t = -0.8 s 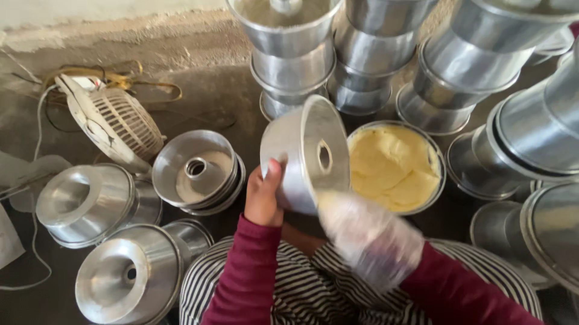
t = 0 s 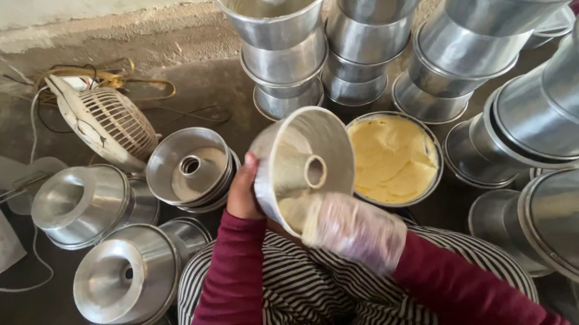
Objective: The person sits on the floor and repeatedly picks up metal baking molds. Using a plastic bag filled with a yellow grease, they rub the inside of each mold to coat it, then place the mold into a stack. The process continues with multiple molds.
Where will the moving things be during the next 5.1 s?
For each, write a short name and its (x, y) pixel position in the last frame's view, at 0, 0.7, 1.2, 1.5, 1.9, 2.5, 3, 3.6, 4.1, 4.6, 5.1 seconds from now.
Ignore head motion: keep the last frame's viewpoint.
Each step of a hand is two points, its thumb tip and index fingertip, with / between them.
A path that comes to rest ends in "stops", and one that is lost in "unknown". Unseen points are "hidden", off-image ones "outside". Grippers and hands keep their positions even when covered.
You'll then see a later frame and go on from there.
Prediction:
aluminum tube cake mold: (302, 170) (317, 170) (275, 129) (284, 126) (300, 133) stops
aluminum tube cake mold: (189, 167) (189, 167) (189, 167) (189, 167) (189, 167) (190, 164) (192, 162) (196, 161) (161, 136) (150, 111) (251, 104)
plastic bag with yellow grease: (351, 229) (370, 185) (489, 146) (494, 145) (491, 144) (436, 138) (423, 146) (407, 152) (417, 152) (460, 150) (392, 168)
left hand: (253, 160)/(277, 156) (284, 196)/(291, 174) (213, 151)/(231, 122) (235, 140)/(253, 123) (259, 146)/(253, 139) (169, 170)/(154, 171) (160, 175)/(155, 173) (167, 179)/(158, 179) (155, 172)/(150, 171) (130, 167)/(139, 137) (178, 155)/(209, 103)
right hand: (314, 243)/(303, 228) (330, 176)/(326, 157) (452, 136)/(456, 132) (449, 133)/(455, 129) (452, 129)/(457, 126) (409, 94)/(402, 88) (382, 124)/(387, 120) (372, 134)/(376, 129) (377, 129)/(378, 125) (427, 121)/(429, 116) (369, 160)/(368, 152)

